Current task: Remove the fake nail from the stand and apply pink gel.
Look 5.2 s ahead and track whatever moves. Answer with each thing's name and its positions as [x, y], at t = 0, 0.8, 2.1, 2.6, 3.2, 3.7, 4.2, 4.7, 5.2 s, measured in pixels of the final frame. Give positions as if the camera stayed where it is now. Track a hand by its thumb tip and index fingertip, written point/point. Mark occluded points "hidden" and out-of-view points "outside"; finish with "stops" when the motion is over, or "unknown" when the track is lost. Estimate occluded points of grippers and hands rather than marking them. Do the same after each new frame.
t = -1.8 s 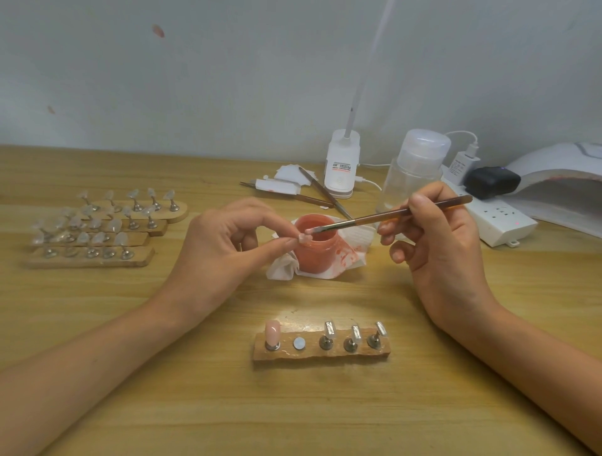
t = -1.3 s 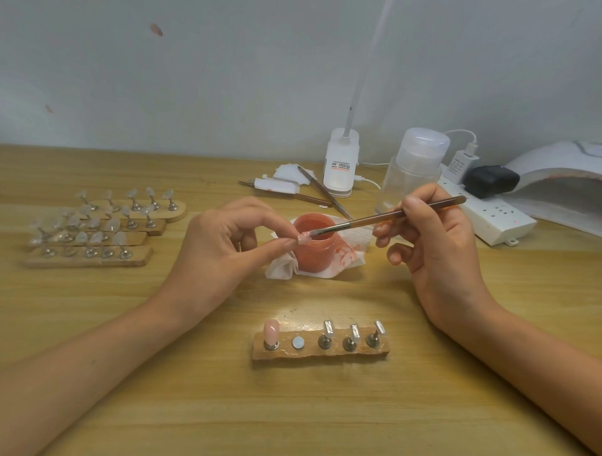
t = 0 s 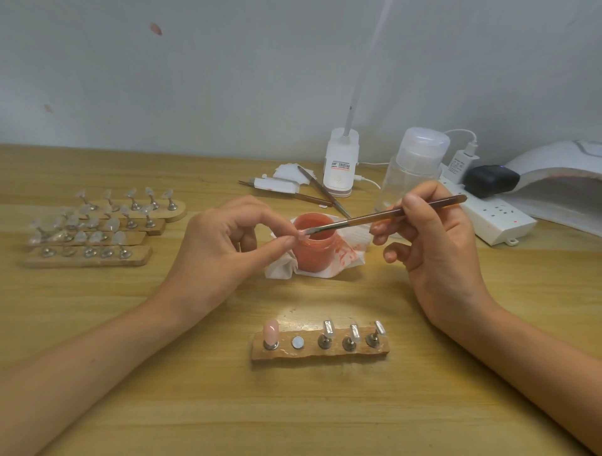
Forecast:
brown-handled nail brush: [387, 214] [397, 215] [401, 213] [402, 212] [379, 183] [366, 198] [397, 198] [392, 202] [376, 209]
fake nail on metal peg: [301, 235] [280, 210] [296, 331] [292, 335] stops
fake nail on metal peg: [327, 333] [327, 333] [327, 333] [327, 333] [318, 337] [329, 353] [277, 205] [295, 220] [298, 225]
left hand: [296, 243]/[296, 240] [281, 217]/[277, 219] [296, 343]/[302, 341] [292, 368]/[305, 327] [323, 352]/[321, 337] [322, 350]/[319, 350] [285, 220]/[279, 211] [292, 229]/[289, 227] [290, 235]/[286, 229]
right hand: [403, 191]/[406, 207] [412, 195]/[419, 209] [417, 192]/[423, 205] [416, 193]/[421, 205] [377, 162]/[380, 175] [354, 186]/[356, 197] [416, 175]/[409, 189] [412, 184]/[407, 197] [396, 189]/[392, 202]

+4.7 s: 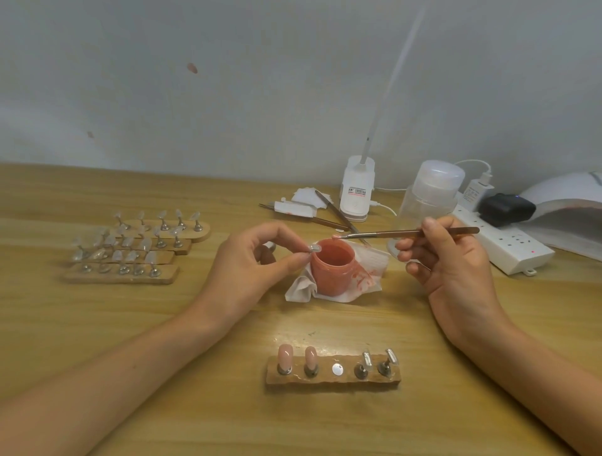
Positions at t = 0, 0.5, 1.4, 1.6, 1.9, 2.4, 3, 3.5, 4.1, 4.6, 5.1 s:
brown-handled nail brush: [408, 233] [393, 239] [394, 240] [393, 240] [395, 239] [401, 236] [400, 237] [404, 236] [403, 236] [398, 240] [396, 239]
right hand: [428, 217]/[423, 229] [412, 222]/[409, 234] [411, 223]/[406, 234] [413, 221]/[408, 234] [414, 221]/[408, 233] [420, 218]/[415, 231] [419, 219]/[416, 232] [423, 218]/[419, 230] [422, 218]/[416, 230] [418, 220]/[410, 232] [416, 220]/[410, 231]

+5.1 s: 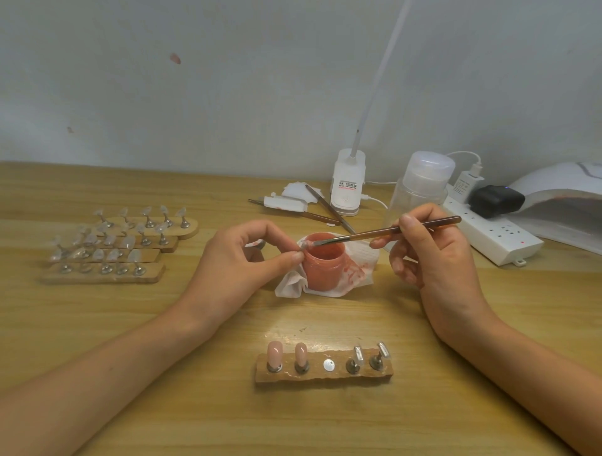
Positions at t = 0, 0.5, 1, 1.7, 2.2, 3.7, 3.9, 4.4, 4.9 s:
brown-handled nail brush: [387, 231] [408, 229] [425, 231] [384, 231] [385, 231] [405, 220] [393, 231] [384, 231] [385, 232]
left hand: [302, 257]/[294, 255] [301, 257]/[295, 255] [301, 255]/[296, 253] [303, 255]/[302, 250] [303, 256]/[300, 249] [296, 246]/[294, 245] [296, 252]/[294, 248] stops
right hand: [406, 211]/[401, 223] [425, 207]/[425, 221] [443, 210]/[444, 221] [405, 212]/[398, 223] [405, 211]/[400, 224] [419, 198]/[416, 211] [410, 211]/[407, 224] [403, 213]/[397, 227] [402, 212]/[399, 226]

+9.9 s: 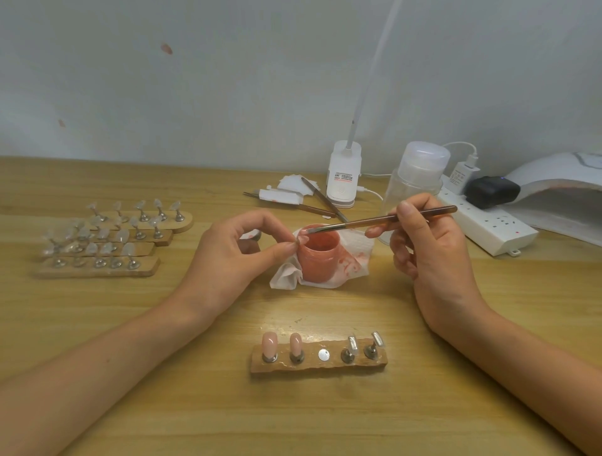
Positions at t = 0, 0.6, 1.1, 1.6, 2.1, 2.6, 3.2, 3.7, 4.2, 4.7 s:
brown-handled nail brush: [381, 220] [383, 220] [381, 222] [388, 221] [394, 221] [399, 218] stops
fake nail on metal peg: [302, 240] [302, 239] [301, 238] [301, 237] [298, 238] [295, 239] [286, 224] [331, 311] [328, 344] [318, 352]
left hand: [299, 248]/[291, 247] [297, 248]/[291, 248] [296, 247]/[290, 248] [300, 245]/[296, 241] [299, 245]/[291, 240] [296, 242]/[296, 239] [285, 224]/[283, 220] [347, 323]/[337, 315] [341, 357]/[332, 352] [312, 384]/[328, 340]
right hand: [403, 199]/[396, 212] [402, 199]/[400, 213] [399, 201]/[397, 214] [404, 200]/[404, 212] [410, 201]/[408, 213] [420, 194]/[413, 210] [419, 196]/[416, 210] stops

